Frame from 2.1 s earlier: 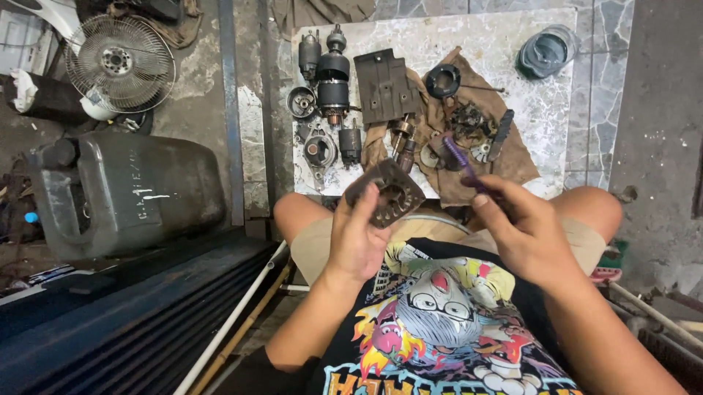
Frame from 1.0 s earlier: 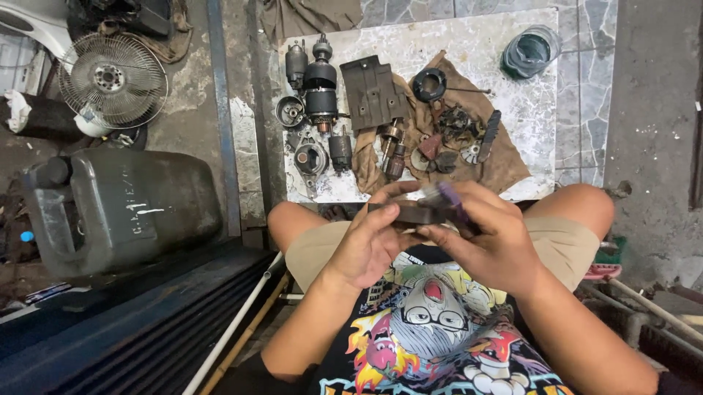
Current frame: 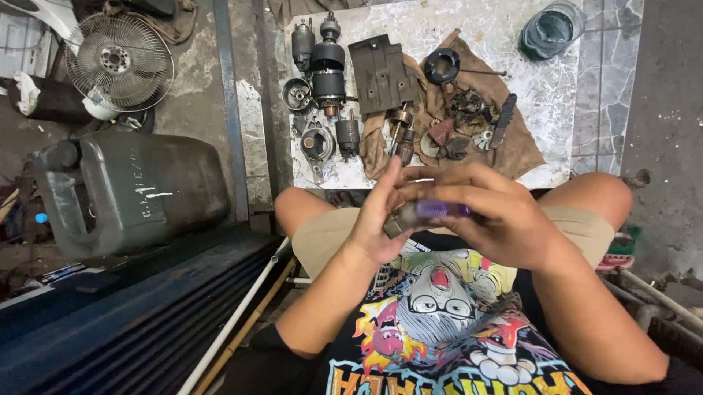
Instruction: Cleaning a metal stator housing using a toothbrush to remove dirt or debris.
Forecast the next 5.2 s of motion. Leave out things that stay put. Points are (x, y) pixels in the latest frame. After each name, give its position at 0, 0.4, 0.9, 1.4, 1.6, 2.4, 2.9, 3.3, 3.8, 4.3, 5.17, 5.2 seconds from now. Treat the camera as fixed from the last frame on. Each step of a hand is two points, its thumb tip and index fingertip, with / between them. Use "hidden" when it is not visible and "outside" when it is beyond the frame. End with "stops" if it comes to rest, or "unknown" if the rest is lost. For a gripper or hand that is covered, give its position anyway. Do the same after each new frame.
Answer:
square metal stator housing: (404, 219) (378, 191) (384, 196) (403, 213) (411, 216) (390, 202) (383, 198) (384, 198) (397, 204) (415, 192) stops
purple toothbrush: (450, 210) (420, 197) (425, 177) (432, 186) (435, 193) (436, 172) (415, 206) (455, 166) (452, 174) (482, 163) stops
left hand: (390, 160)/(433, 170) (323, 159)/(380, 158) (337, 167)/(394, 167) (378, 159)/(426, 175) (374, 164)/(430, 181) (332, 177)/(401, 175) (320, 178)/(390, 170) (326, 156)/(395, 164) (349, 159)/(414, 175) (393, 178)/(408, 173) (384, 193)/(412, 165) (385, 193)/(414, 165)
right hand: (430, 214)/(425, 191) (440, 223)/(427, 203) (445, 197)/(439, 187) (431, 221)/(433, 195) (436, 224)/(434, 202) (448, 201)/(433, 175) (438, 228)/(435, 222) (443, 195)/(446, 172) (420, 209)/(428, 186) (469, 179)/(451, 173) (456, 194)/(453, 172) (458, 193)/(454, 173)

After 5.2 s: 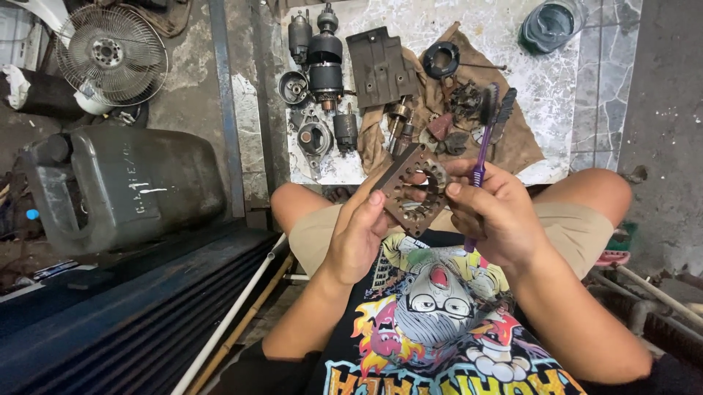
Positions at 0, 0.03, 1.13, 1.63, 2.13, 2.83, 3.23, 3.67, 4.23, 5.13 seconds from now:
square metal stator housing: (414, 190) (414, 190) (421, 207) (416, 198) (420, 194) (360, 200) (364, 217) (381, 224) (383, 224) (377, 211)
purple toothbrush: (481, 165) (481, 165) (507, 170) (511, 171) (511, 173) (464, 144) (474, 120) (464, 127) stops
left hand: (379, 190)/(407, 162) (381, 190)/(410, 162) (397, 240)/(411, 185) (361, 201)/(397, 185) (367, 184)/(392, 178) (345, 185)/(331, 187) (337, 196)/(372, 194) (342, 200)/(392, 204) (347, 205)/(397, 201) (338, 196)/(387, 183)
right hand: (453, 191)/(450, 169) (454, 190)/(451, 169) (464, 211)/(459, 177) (457, 217)/(460, 180) (461, 210)/(464, 178) (467, 168)/(468, 148) (484, 140)/(487, 115) (475, 140)/(472, 124) (493, 83)/(496, 69) (503, 70)/(515, 64)

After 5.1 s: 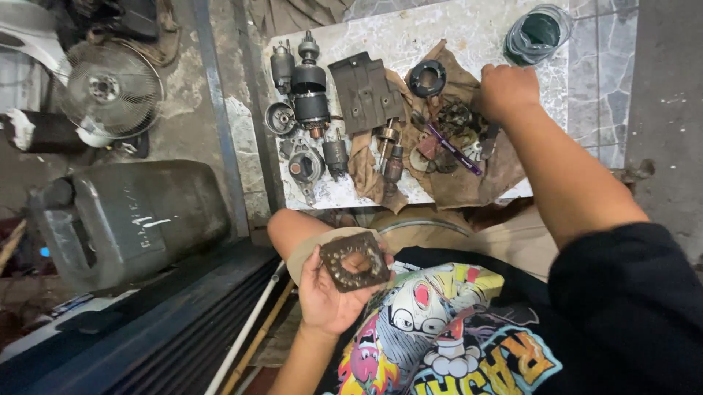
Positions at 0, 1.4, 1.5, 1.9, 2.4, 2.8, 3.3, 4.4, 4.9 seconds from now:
square metal stator housing: (355, 262) (374, 286) (370, 282) (368, 287) (358, 276) (357, 273) (361, 278) (327, 267) (346, 272)
long thin metal bolt: hidden (422, 275) (411, 272) (419, 259) (458, 227) (406, 262) (408, 255) (413, 257) (399, 259)
left hand: (317, 249)/(363, 233) (382, 331)/(366, 241) (388, 336)/(361, 244) (408, 311)/(353, 243) (394, 313)/(350, 233) (333, 296)/(342, 243) (396, 311)/(343, 260) (283, 267)/(310, 228) (307, 278)/(333, 237)
right hand: (484, 92)/(496, 84) (420, 296)/(437, 279) (420, 293)/(430, 280) (428, 271)/(407, 257) (461, 238)/(447, 225) (426, 281)/(410, 269) (421, 272)/(407, 258) (425, 273)/(411, 252) (415, 279)/(399, 262)

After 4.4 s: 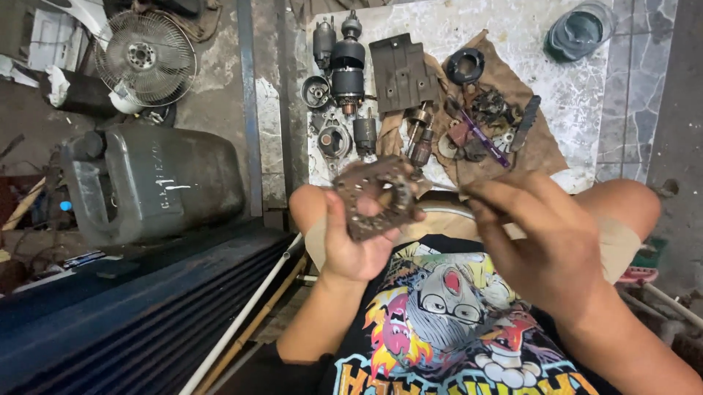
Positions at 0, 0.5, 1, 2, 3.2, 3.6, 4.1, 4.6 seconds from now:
square metal stator housing: (376, 199) (394, 206) (398, 200) (430, 220) (432, 229) (434, 208) (420, 199) (421, 197)
long thin metal bolt: (464, 197) (449, 197) (443, 196) (471, 205) hidden (501, 171) (499, 204) (551, 200)
left hand: (333, 193)/(363, 158) (356, 206)/(382, 173) (386, 228)/(388, 177) (468, 251)/(419, 175) (398, 179)/(425, 196) (397, 174)/(407, 184) (378, 169)/(409, 159) (376, 169)/(408, 157)
right hand: (480, 207)/(472, 180) (470, 211)/(458, 188) (468, 209)/(461, 193) (470, 214)/(459, 199) (462, 187)/(458, 181) (495, 164)/(486, 166) (502, 200)/(491, 183) (517, 195)/(523, 186)

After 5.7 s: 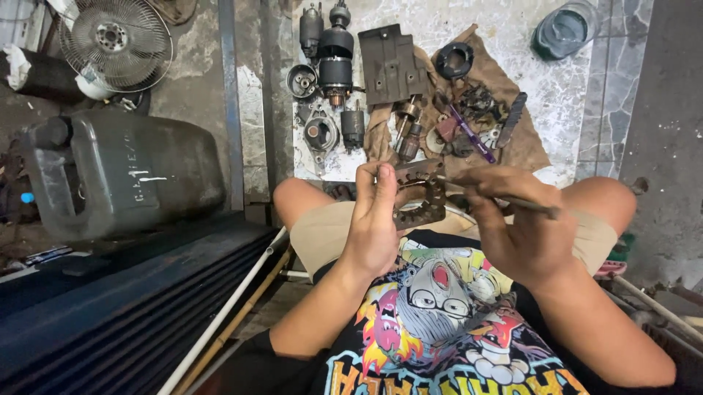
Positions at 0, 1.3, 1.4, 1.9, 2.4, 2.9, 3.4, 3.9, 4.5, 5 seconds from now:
long thin metal bolt: (497, 195) (482, 203) (473, 199) (525, 195) (500, 200) (470, 206) (475, 206) (510, 207) (484, 204) (490, 201)
left hand: (382, 166)/(394, 170) (396, 171)/(407, 176) (393, 171)/(403, 175) (378, 168)/(402, 164) (373, 165)/(398, 163) (377, 170)/(400, 162) (376, 170)/(396, 169) (371, 163)/(389, 168) (383, 170)/(397, 174) (367, 162)/(386, 165)
right hand: (471, 200)/(492, 187) (460, 190)/(464, 195) (455, 184)/(450, 187) (486, 197)/(515, 181) (472, 199)/(492, 190) (454, 203)/(453, 192) (457, 202)/(459, 192) (479, 192)/(487, 198) (460, 186)/(464, 189) (466, 190)/(475, 194)

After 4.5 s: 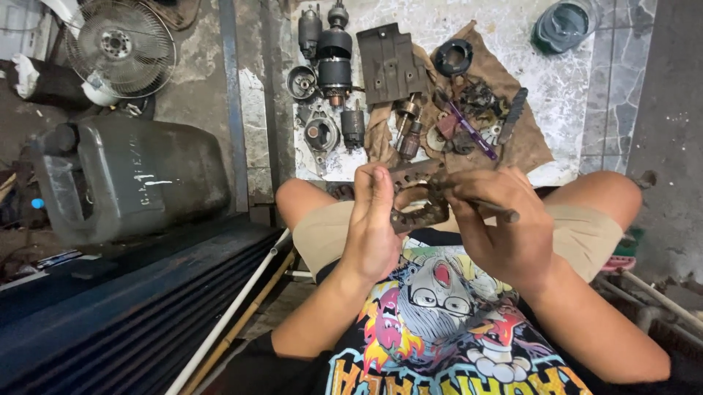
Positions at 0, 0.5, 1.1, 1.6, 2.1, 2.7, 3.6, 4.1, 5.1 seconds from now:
square metal stator housing: (414, 196) (404, 193) (402, 190) (401, 191) (402, 191) (393, 188) stops
long thin metal bolt: (475, 203) (481, 199) (483, 208) (470, 209) (459, 209) (483, 218) (462, 214) (488, 216) (499, 230)
left hand: (375, 172)/(390, 175) (358, 164)/(378, 166) (355, 170)/(374, 175) (353, 165)/(375, 170) (356, 162)/(374, 168) (350, 167)/(367, 171) (349, 169)/(369, 171) (346, 164)/(367, 165) (351, 171)/(369, 167)
right hand: (451, 186)/(454, 189) (457, 190)/(466, 193) (463, 199)/(460, 195) (441, 197)/(448, 197) (441, 198)/(440, 199) (454, 205)/(459, 219) (437, 205)/(444, 205) (459, 202)/(468, 214) (463, 222)/(466, 223)

